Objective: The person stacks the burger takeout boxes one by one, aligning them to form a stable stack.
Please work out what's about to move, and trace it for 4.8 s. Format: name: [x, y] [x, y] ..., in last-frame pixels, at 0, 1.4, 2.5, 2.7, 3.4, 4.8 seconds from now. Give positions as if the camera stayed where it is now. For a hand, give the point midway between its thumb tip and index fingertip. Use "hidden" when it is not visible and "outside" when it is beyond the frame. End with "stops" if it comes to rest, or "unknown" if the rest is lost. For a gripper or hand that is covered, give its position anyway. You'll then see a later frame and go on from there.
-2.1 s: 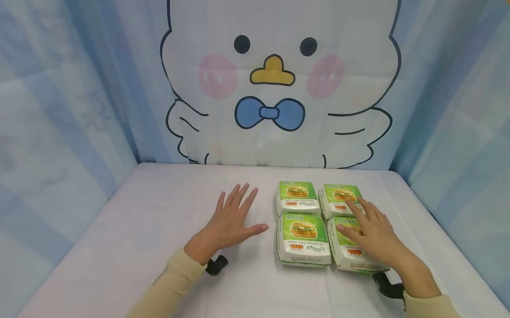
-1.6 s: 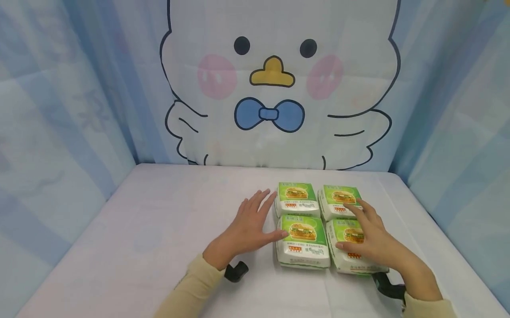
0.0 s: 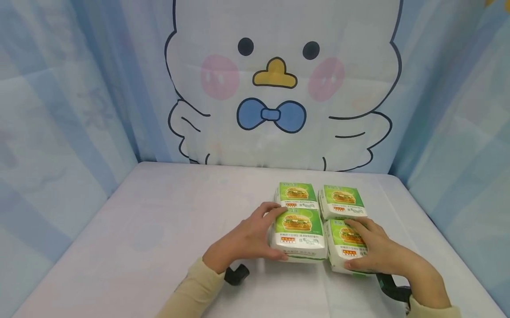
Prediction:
green and white burger box: [299, 234] [257, 203] [241, 214] [240, 215] [239, 223] [239, 223]
green and white burger box: [353, 246] [348, 246] [343, 245] [343, 245] [345, 239] [294, 210]
left hand: [289, 231] [248, 204] [236, 211] stops
right hand: [342, 240] [338, 241] [337, 243] [337, 243] [339, 236] [293, 211]

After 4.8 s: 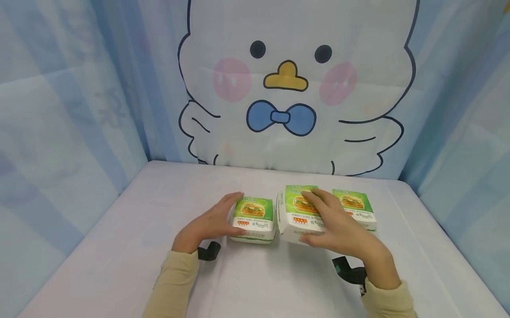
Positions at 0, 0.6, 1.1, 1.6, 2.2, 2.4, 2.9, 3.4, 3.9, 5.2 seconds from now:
green and white burger box: [303, 213] [279, 206] [264, 205] [257, 205] stops
left hand: [247, 212] [247, 212] [247, 210] [248, 208] [243, 202] [245, 199] [249, 199] stops
right hand: [301, 214] [279, 206] [263, 205] [256, 204] [261, 200] [271, 197] [301, 196] [328, 198] [344, 201] [343, 216]

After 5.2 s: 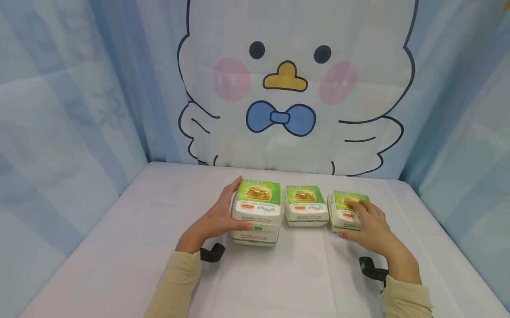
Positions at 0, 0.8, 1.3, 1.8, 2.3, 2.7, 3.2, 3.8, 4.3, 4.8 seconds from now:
green and white burger box: [351, 212] [353, 217] [352, 219] [350, 221] [350, 221] [351, 222] [350, 221] [354, 215] [354, 207] [347, 201]
right hand: [343, 216] [346, 217] [347, 219] [349, 219] [349, 220] [349, 221] [349, 220] [354, 214] [354, 208] [347, 203]

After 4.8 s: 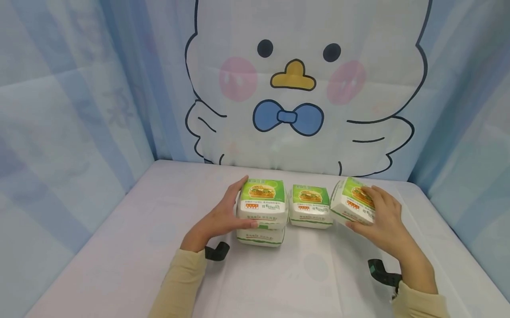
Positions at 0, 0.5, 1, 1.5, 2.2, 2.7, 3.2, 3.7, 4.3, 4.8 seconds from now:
green and white burger box: [355, 202] [344, 199] [331, 193] [316, 186] [295, 182] [278, 180] [270, 184] stops
left hand: [255, 198] [256, 198] [256, 198] [255, 197] [255, 196] [253, 192] [250, 187] [255, 193] [255, 197] [257, 197]
right hand: [355, 204] [344, 200] [332, 196] [315, 190] [297, 185] [280, 185] [271, 186] [270, 183] [271, 185] [270, 188]

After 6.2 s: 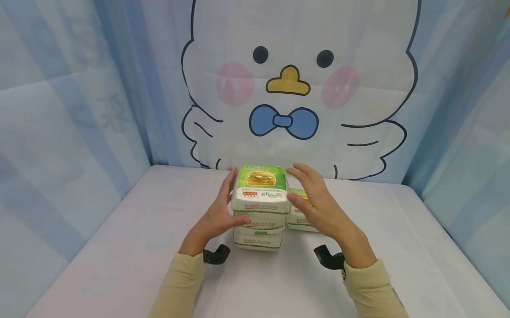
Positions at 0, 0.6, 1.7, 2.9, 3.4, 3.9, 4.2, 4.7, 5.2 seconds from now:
green and white burger box: [306, 210] [306, 210] [307, 210] [310, 219] stops
right hand: [287, 182] [312, 189] [310, 210] [310, 216] stops

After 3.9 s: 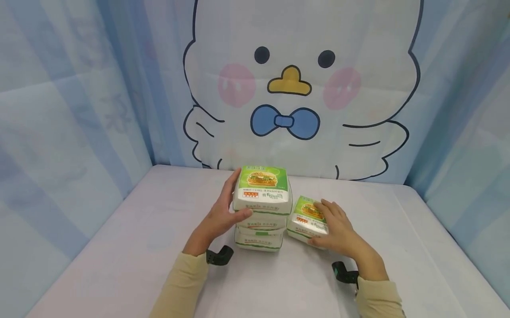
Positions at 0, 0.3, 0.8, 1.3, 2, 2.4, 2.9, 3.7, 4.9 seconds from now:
green and white burger box: [310, 222] [309, 221] [310, 222] [310, 220] [312, 214] [313, 210] [317, 200] [319, 179] [291, 159]
right hand: [311, 220] [312, 221] [312, 221] [313, 219] [315, 215] [316, 212] [321, 203] [323, 181] [297, 165]

